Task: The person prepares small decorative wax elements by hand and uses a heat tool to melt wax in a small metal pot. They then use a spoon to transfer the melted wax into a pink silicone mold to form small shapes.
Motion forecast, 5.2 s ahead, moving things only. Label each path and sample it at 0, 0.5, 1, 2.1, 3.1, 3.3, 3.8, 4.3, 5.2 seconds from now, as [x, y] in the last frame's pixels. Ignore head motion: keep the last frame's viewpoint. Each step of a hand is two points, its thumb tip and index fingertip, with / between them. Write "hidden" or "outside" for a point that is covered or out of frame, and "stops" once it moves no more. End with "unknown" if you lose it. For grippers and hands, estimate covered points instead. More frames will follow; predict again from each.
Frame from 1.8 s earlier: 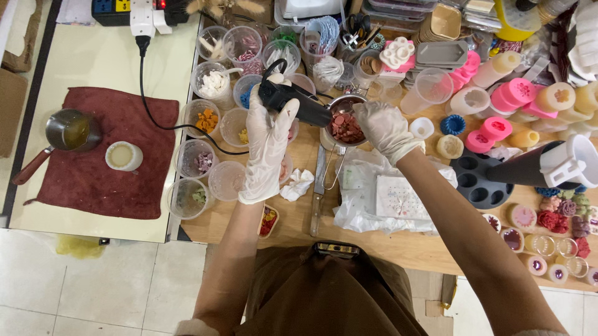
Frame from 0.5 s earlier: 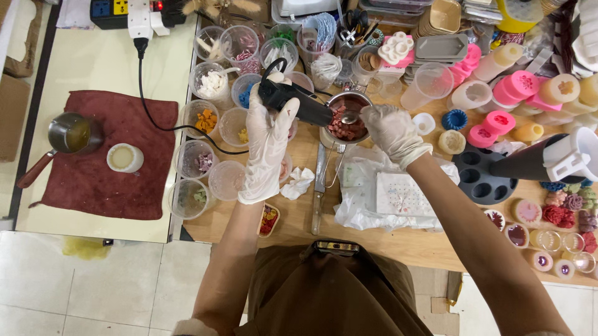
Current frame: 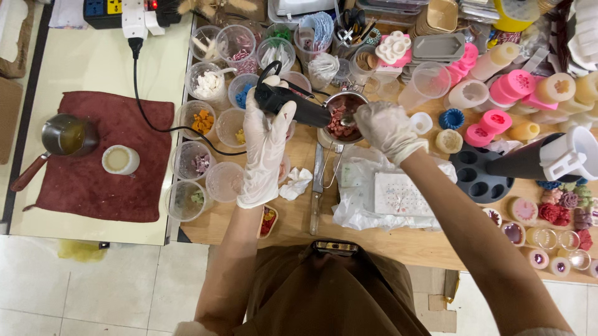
black heat gun: [292, 105] [288, 108] [289, 109] [296, 114] [291, 116] stops
small metal spoon: [349, 120] [345, 116] [348, 133] [362, 110] [348, 116] [349, 115] [354, 119] [355, 122] [357, 128]
left hand: [291, 105]/[276, 83] [288, 107]/[272, 87] [290, 109]/[275, 89] [297, 115]/[281, 93] [292, 117]/[275, 92] [291, 116]/[274, 92] [288, 118]/[271, 94] stops
right hand: [360, 115]/[368, 118] [351, 107]/[348, 100] [353, 113]/[355, 112] [378, 109]/[378, 102] [356, 127]/[349, 116] [359, 124]/[354, 115] [367, 131]/[362, 121] [360, 124]/[358, 118] [370, 135]/[365, 124]

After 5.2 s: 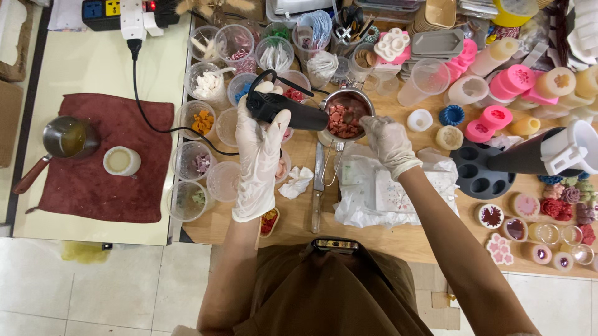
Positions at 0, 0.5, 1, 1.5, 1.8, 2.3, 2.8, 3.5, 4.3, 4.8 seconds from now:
small metal spoon: [356, 122] [355, 115] [353, 116] [350, 117] [347, 116] [341, 115] [359, 105] [362, 107] [363, 113] [357, 102]
right hand: [369, 129]/[364, 118] [364, 120]/[363, 114] [362, 124]/[360, 116] [359, 119]/[362, 120] [354, 116]/[355, 112] [351, 119]/[351, 117] [371, 118]/[370, 111] [374, 122]/[371, 110] [375, 110]/[365, 114] [370, 120]/[366, 108]

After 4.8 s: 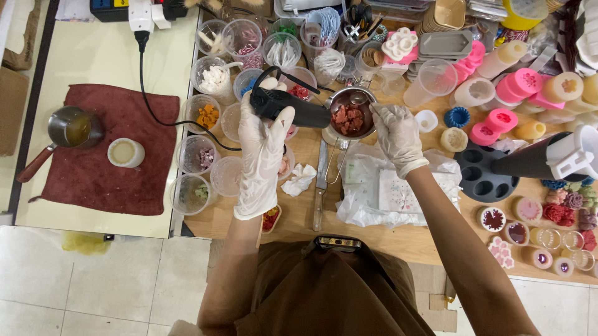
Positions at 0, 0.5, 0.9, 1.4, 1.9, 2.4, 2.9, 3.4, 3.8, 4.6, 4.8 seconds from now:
small metal spoon: [363, 100] [367, 121] [361, 108] [360, 112] [365, 112] [354, 120] [352, 118] [349, 116] [360, 113] [361, 124] [360, 114]
right hand: [376, 118]/[373, 107] [377, 114]/[370, 120] [381, 116]/[375, 110] [369, 120]/[368, 113] [373, 116]/[374, 111] [363, 126]/[362, 119] [363, 124]/[359, 114] [361, 126]/[356, 119] [371, 120]/[370, 115] [369, 130]/[370, 123] [370, 129]/[368, 121]

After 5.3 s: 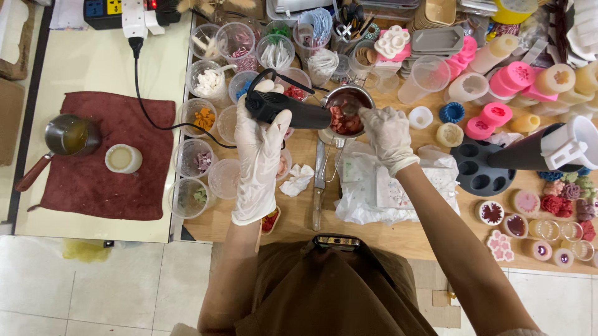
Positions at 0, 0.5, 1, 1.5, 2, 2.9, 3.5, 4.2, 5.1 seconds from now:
black heat gun: [287, 111] [288, 112] [292, 111] [297, 108] [295, 106] [295, 102] [301, 95] [332, 74] [324, 83]
left hand: [288, 116]/[267, 88] [288, 116]/[267, 90] [290, 115]/[272, 89] [294, 112]/[275, 86] [294, 111]/[274, 84] [297, 106]/[278, 78] [306, 96]/[289, 67] [341, 73]/[329, 45] [333, 81]/[323, 56]
right hand: [364, 123]/[361, 113] [381, 123]/[392, 110] [393, 147]/[394, 146] [388, 148]/[389, 151] [388, 147]/[392, 157] stops

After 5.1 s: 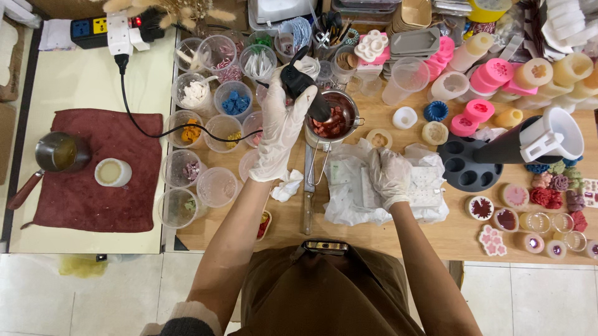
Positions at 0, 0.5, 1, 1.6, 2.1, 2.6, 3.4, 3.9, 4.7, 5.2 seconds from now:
black heat gun: [305, 91] [323, 90] [300, 93] [312, 84] [303, 92] [311, 86] [302, 86] [307, 85] [302, 93] [278, 103]
left hand: [313, 89]/[301, 66] [331, 88]/[315, 60] [308, 86]/[297, 63] [323, 82]/[311, 56] [308, 89]/[302, 66] [321, 85]/[309, 62] [312, 86]/[300, 61] [317, 83]/[304, 61] [307, 93]/[291, 69] [281, 103]/[263, 80]
right hand: [372, 151]/[377, 160] [371, 152]/[377, 161] [372, 151]/[378, 161] [371, 151]/[376, 160] [371, 150]/[376, 160] [371, 152]/[376, 159] [371, 153]/[376, 160] [372, 153]/[376, 159] [366, 138]/[375, 135] [341, 110]/[347, 111]

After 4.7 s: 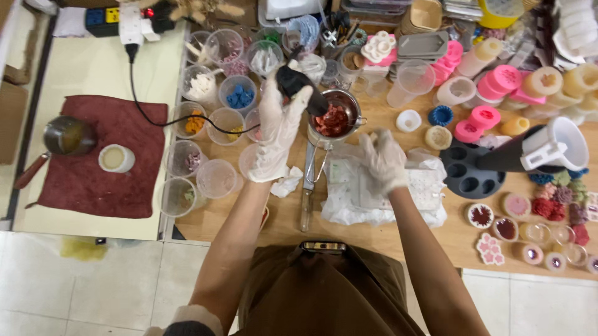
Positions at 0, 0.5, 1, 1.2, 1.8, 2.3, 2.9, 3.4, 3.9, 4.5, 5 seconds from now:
black heat gun: [301, 90] [276, 98] [272, 96] [273, 96] [272, 97] [272, 98] [270, 97] [270, 98] [273, 97] stops
left hand: [306, 90]/[291, 65] [279, 98]/[263, 75] [275, 97]/[259, 75] [275, 98]/[259, 76] [275, 98]/[260, 78] [275, 99]/[263, 81] [271, 98]/[255, 78] [272, 98]/[256, 78] [274, 98]/[260, 78] [277, 101]/[263, 81] [277, 101]/[258, 78]
right hand: [365, 138]/[375, 136] [342, 108]/[347, 109] [336, 108]/[339, 108] [336, 105]/[337, 103] [334, 116]/[335, 114] [329, 117]/[331, 111] [331, 118]/[324, 113] [333, 110]/[338, 110] [343, 112]/[343, 110] [346, 120]/[345, 116] [348, 131]/[345, 127]

